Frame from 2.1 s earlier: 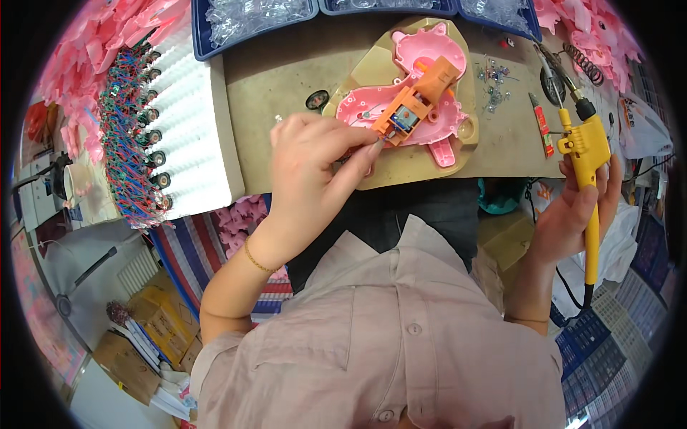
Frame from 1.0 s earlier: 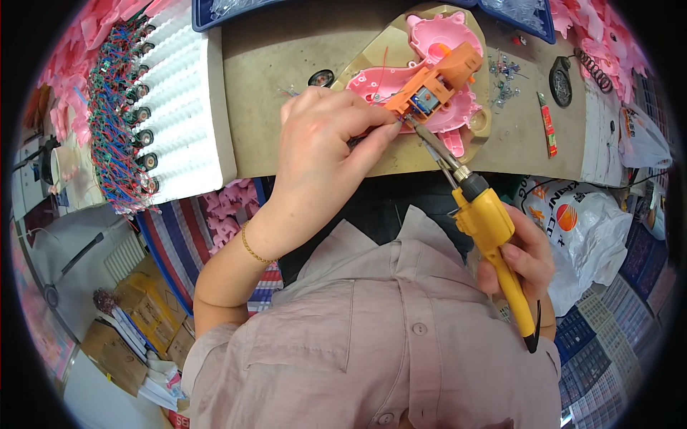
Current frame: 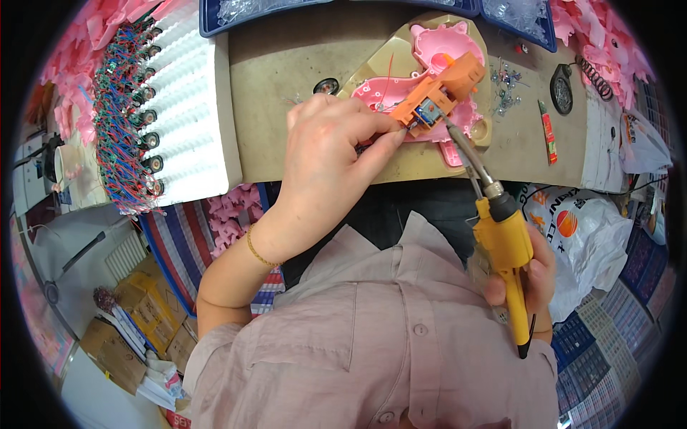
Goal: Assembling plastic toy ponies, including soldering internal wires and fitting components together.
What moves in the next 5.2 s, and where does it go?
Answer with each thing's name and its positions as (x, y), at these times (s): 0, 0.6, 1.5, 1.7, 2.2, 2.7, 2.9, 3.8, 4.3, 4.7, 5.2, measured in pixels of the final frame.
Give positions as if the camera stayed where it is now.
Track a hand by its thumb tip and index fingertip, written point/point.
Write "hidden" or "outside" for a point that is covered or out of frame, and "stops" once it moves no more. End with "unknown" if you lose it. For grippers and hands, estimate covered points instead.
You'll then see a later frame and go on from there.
yellow soldering iron: (505, 238) (530, 218) (508, 213) (507, 214) (524, 216) (540, 208) (539, 211) (501, 224) (498, 231) (500, 228) (515, 227)
colored wire bundle with LEDs: (382, 107) (376, 109) (385, 97) (387, 97) (390, 94) (373, 119) (359, 108) (365, 96) stops
left hand: (392, 141)/(386, 135) (389, 135)/(386, 120) (400, 132)/(392, 132) (404, 130)/(395, 130) (402, 129)/(394, 129) (373, 107)/(374, 74) (398, 139)/(397, 135) (404, 145)/(398, 142) (404, 143)/(397, 142) unknown
right hand: (504, 280)/(504, 226) (505, 272)/(561, 244) (500, 275)/(540, 228) (497, 271)/(534, 240) (507, 271)/(545, 224) (531, 271)/(571, 227) (529, 271)/(568, 229) (503, 270)/(527, 227) (483, 277)/(517, 242) (487, 282)/(526, 247) (497, 279)/(543, 244)

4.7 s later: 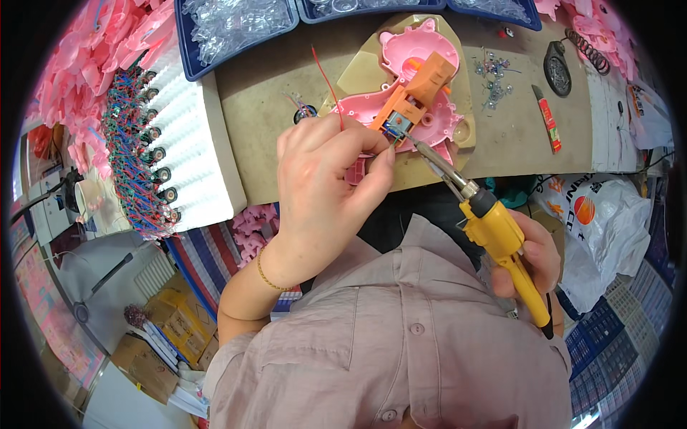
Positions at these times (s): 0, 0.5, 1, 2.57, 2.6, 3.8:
yellow soldering iron: (494, 231) (511, 229) (565, 176) (520, 206) (520, 205) (514, 206)
orange plastic gearbox: (412, 100) (412, 100) (412, 100) (384, 96) stops
colored wire bundle with LEDs: (340, 115) (341, 114) (356, 135) hidden hidden hidden
right hand: (484, 287)/(521, 250) (495, 283)/(540, 246) (564, 223)/(585, 180) (512, 268)/(549, 221) (512, 266)/(549, 221) (505, 263)/(540, 226)

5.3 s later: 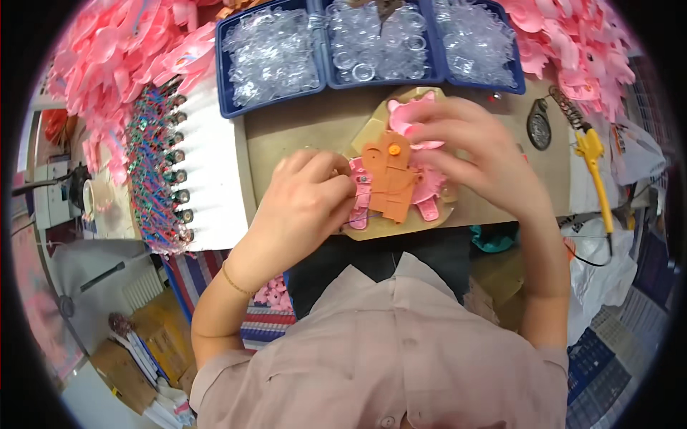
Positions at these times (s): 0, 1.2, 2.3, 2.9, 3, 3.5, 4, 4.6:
orange plastic gearbox: (389, 176) (389, 176) (389, 176) (413, 179) (404, 177) (393, 225) stops
colored wire bundle with LEDs: hidden (367, 134) hidden (361, 125) (371, 128) (387, 134) (375, 125) (384, 140)
left hand: (351, 198)/(344, 186) (354, 197)/(350, 192) (336, 230)/(354, 192) (357, 147)/(353, 138) (364, 141)/(359, 135) (386, 152)/(386, 137) (380, 120)/(390, 124) (387, 162)/(389, 122)
right hand: (434, 156)/(429, 144) (380, 196)/(374, 186) (365, 179)/(358, 162) (448, 166)/(447, 147) (440, 172)/(443, 160) (412, 182)/(420, 168) (418, 157)/(420, 149) (431, 195)/(433, 188)

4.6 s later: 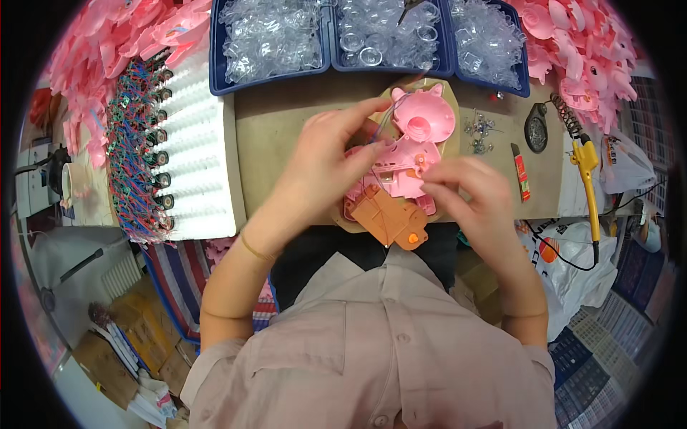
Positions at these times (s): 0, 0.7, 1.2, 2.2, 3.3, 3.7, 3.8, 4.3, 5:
colored wire bundle with LEDs: (382, 129) (389, 136) (387, 128) (397, 130) (396, 133) (387, 131) (387, 131) (387, 130) (392, 138)
left hand: (385, 152)/(389, 110) (383, 145)/(382, 131) (383, 142)/(379, 131) (386, 139)/(383, 127) (389, 143)/(385, 128) (388, 140)/(383, 129) (385, 140)/(379, 130) (381, 139)/(376, 128) (384, 144)/(382, 134)
right hand: (428, 189)/(431, 182) (400, 181)/(394, 164) (404, 172)/(400, 160) (397, 174)/(392, 161) (402, 166)/(399, 157) (403, 171)/(401, 160) (400, 173)/(396, 162) (404, 173)/(398, 160) (398, 172)/(394, 160)

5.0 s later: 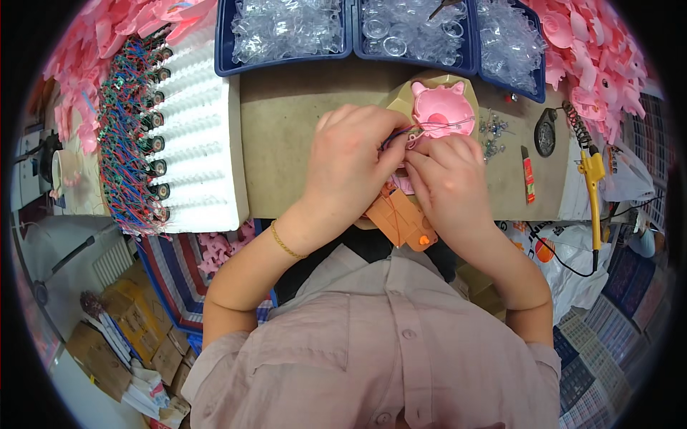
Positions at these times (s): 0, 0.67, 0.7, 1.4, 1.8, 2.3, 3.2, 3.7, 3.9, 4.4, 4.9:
orange plastic gearbox: (399, 218) (399, 218) (399, 218) (407, 180) (403, 174) (406, 173) (407, 172) (413, 170) (429, 165) (420, 171) (420, 171)
colored wire bundle with LEDs: (410, 132) (415, 128) (414, 126) (388, 117) (388, 117) (388, 117) (388, 117) (388, 117) (388, 117) (386, 120) (406, 191)
left hand: (403, 138)/(401, 128) (414, 137)/(409, 125) (414, 136)/(409, 125) (345, 184)/(351, 170) (346, 210)/(365, 181) (344, 211)/(367, 181) (346, 207)/(370, 183) (346, 200)/(367, 171) (404, 190)/(421, 154) (387, 179)/(383, 164) (384, 171)/(401, 150)
right hand: (413, 168)/(410, 156) (415, 163)/(414, 155) (414, 163)/(413, 155) (437, 203)/(422, 156) (436, 199)/(412, 151) (434, 199)/(416, 153) (442, 198)/(406, 149) (448, 197)/(451, 136) (447, 192)/(451, 152) (416, 114)/(418, 96) (457, 119)/(458, 110)

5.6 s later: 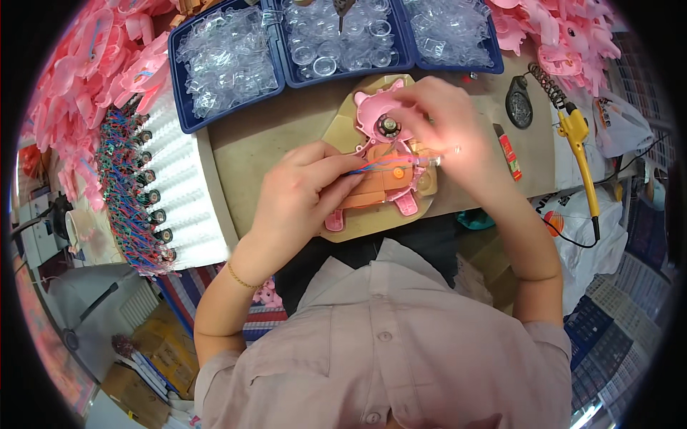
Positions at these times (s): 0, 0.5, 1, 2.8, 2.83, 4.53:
small round black speaker: (389, 125) (388, 122) (373, 120) (383, 129) stops
right hand: (397, 122)/(398, 103) (408, 121)/(411, 113) (400, 115)/(395, 104) (405, 130)/(404, 113) (412, 129)/(412, 113) (493, 245)/(490, 252)

